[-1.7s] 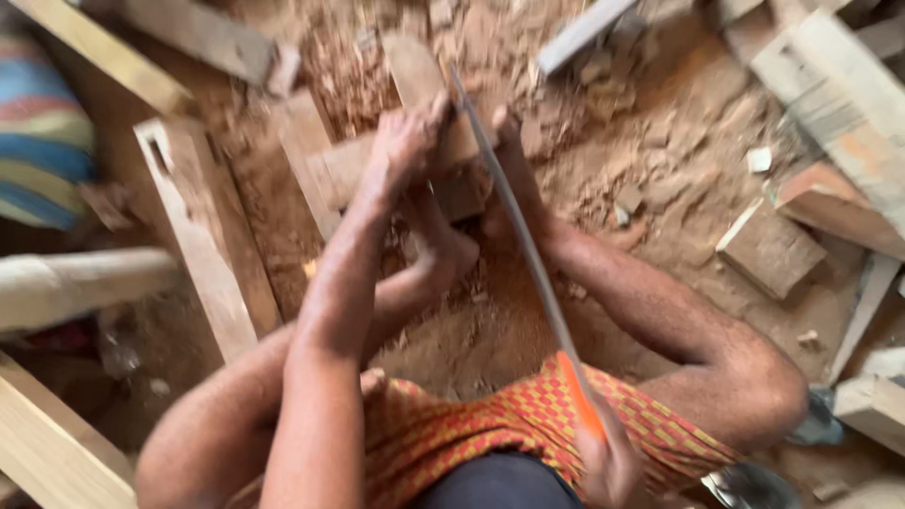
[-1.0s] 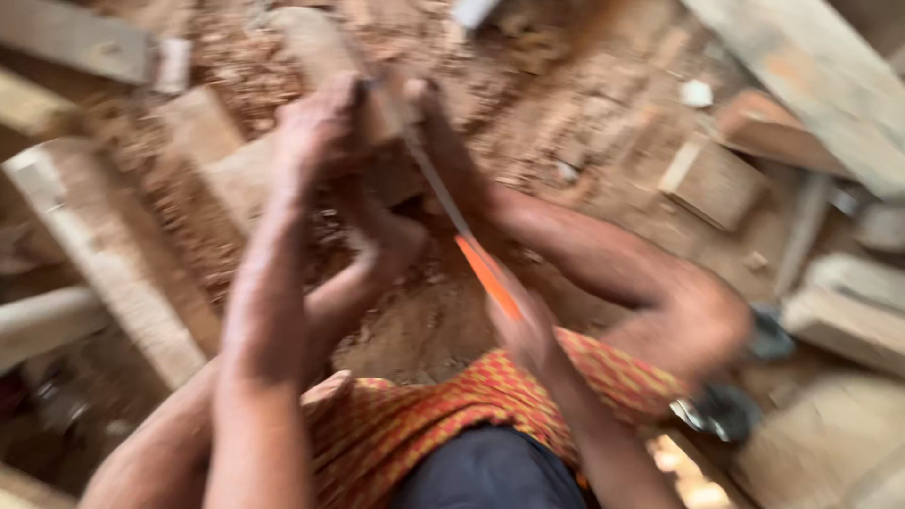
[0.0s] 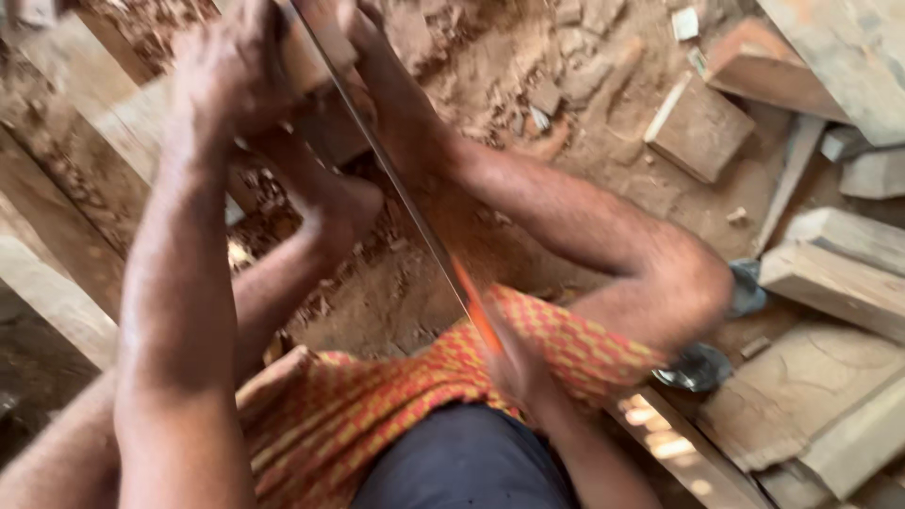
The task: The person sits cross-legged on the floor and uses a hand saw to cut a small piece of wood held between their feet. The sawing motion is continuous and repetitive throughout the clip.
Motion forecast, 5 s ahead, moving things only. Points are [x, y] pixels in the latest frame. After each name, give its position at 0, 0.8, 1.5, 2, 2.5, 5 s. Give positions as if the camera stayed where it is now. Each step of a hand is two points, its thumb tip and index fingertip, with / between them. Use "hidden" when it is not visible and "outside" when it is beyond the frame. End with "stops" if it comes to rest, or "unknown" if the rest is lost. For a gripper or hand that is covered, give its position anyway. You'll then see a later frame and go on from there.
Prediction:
hand saw with orange handle: [396, 184] [439, 212] [393, 137] [488, 221] [435, 158] [413, 222]
left hand: [317, 103]/[265, 18] [314, 91]/[276, 1] [328, 101]/[284, 16] unknown
right hand: [476, 323]/[470, 284] [525, 385]/[520, 340] [488, 308]/[485, 263] [568, 393]/[556, 346] [498, 275]/[493, 228] [482, 354]/[475, 310]

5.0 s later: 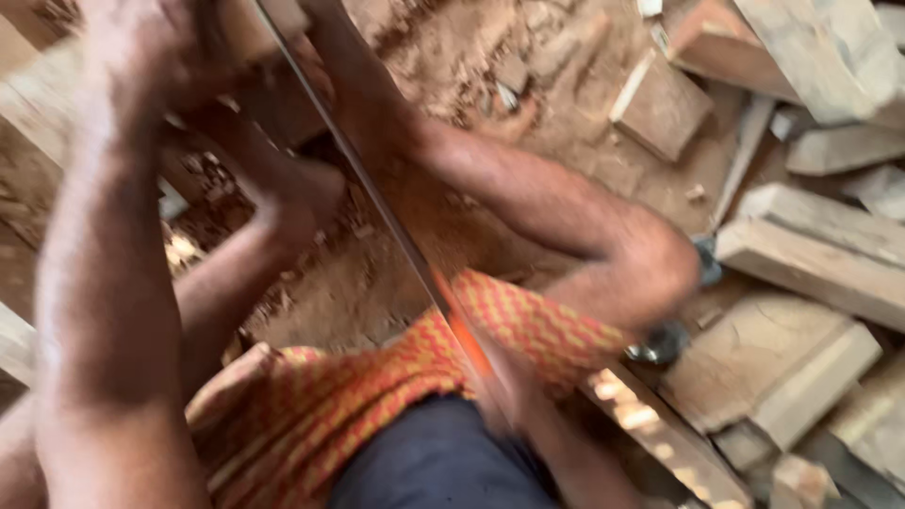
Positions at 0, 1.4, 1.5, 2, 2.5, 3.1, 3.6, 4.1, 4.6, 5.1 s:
hand saw with orange handle: [379, 205] [379, 223] [317, 123] [389, 232] [364, 193] [353, 158] outside outside [335, 140] [386, 215]
right hand: [456, 337]/[447, 294] [473, 380]/[475, 333] [400, 279]/[403, 226] [270, 95]/outside [438, 334]/[429, 287] [437, 317]/[429, 268] [309, 132]/[303, 84] [291, 122]/[296, 49] [272, 57]/outside [490, 383]/[482, 344]

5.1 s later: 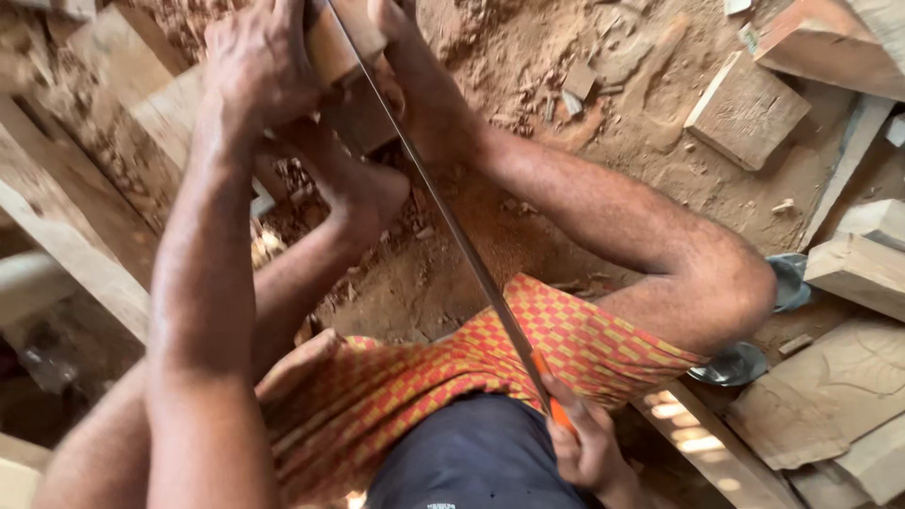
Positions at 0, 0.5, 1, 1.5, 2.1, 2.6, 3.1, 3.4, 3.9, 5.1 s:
hand saw with orange handle: [450, 219] [413, 168] [316, 9] [342, 51] [387, 98] [457, 198] [448, 213] [333, 32] [458, 251] outside
left hand: [323, 82]/[296, 7] [325, 90]/outside [338, 88]/outside [333, 84]/[289, 1] [340, 73]/[296, 7] [337, 61]/outside [351, 83]/outside [335, 75]/outside [342, 65]/outside [307, 40]/outside
right hand: [543, 391]/[537, 352] [474, 297]/[471, 254] [392, 149]/[387, 96] [418, 180]/[412, 134] [455, 223]/[454, 180] [353, 19]/[309, 10] [367, 43]/[314, 29] [357, 50]/[323, 20] [378, 8]/outside [396, 157]/[399, 110]

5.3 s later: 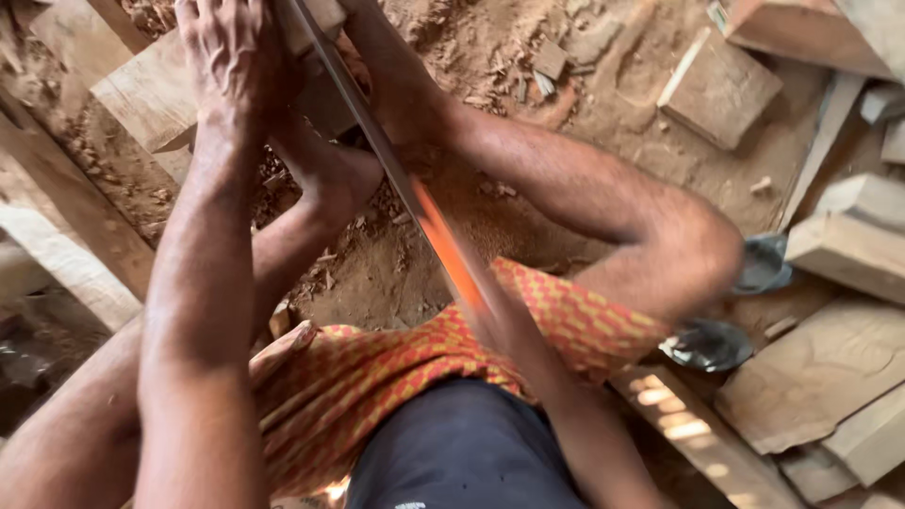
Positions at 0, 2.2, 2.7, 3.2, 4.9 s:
hand saw with orange handle: [379, 144] [343, 87] [414, 199] [424, 200] outside
left hand: [292, 54]/outside [294, 46]/outside [297, 60]/outside [318, 74]/outside [323, 29]/outside
right hand: [451, 278]/[455, 236] [379, 182]/[376, 129] [352, 116]/[343, 61] [495, 349]/[493, 304] [387, 92]/[374, 32]

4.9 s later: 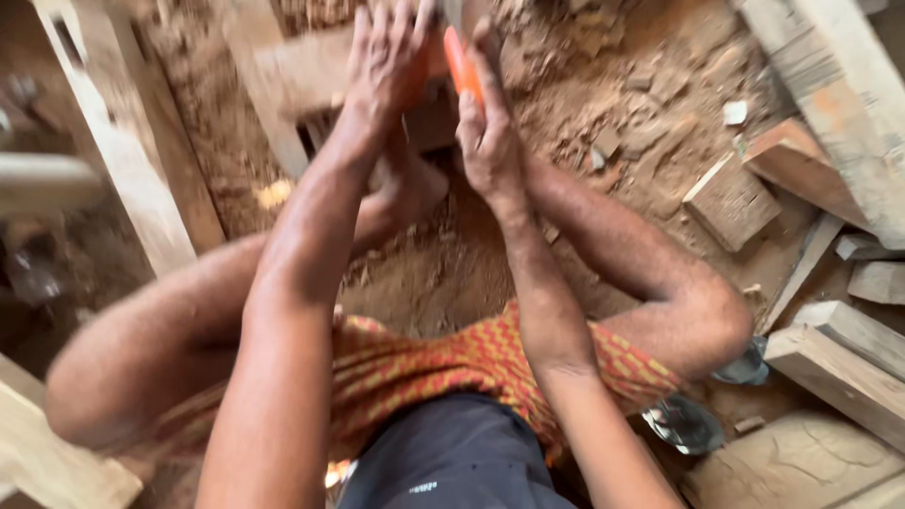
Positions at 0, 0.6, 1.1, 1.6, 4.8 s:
hand saw with orange handle: [452, 21] [463, 14] [499, 128] [524, 231] [513, 221]
left hand: [426, 71]/[427, 1] [432, 43]/outside [434, 15]/outside [432, 28]/outside [428, 68]/[429, 5]
right hand: [477, 132]/[482, 84] [487, 115]/[490, 72] [539, 264]/[547, 224] [581, 401]/[585, 361] [548, 378]/[554, 339]

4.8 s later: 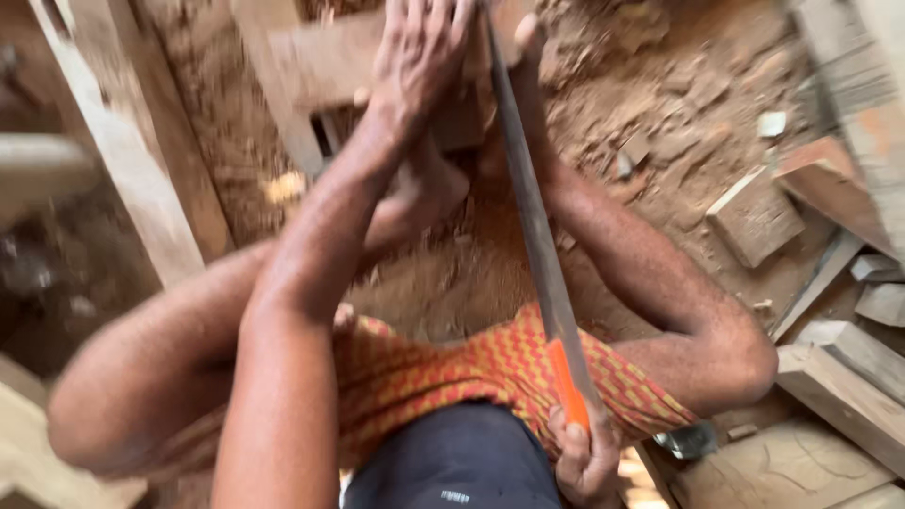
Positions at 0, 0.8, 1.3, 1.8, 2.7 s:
hand saw with orange handle: [534, 226] [494, 76] [525, 213] [520, 204] [502, 83]
left hand: [452, 48]/outside [447, 54]/outside [440, 20]/outside unknown
right hand: [561, 393]/[569, 352] [493, 48]/[472, 17] [543, 359]/[553, 323] [538, 341]/[553, 304] [528, 199]/[529, 153]

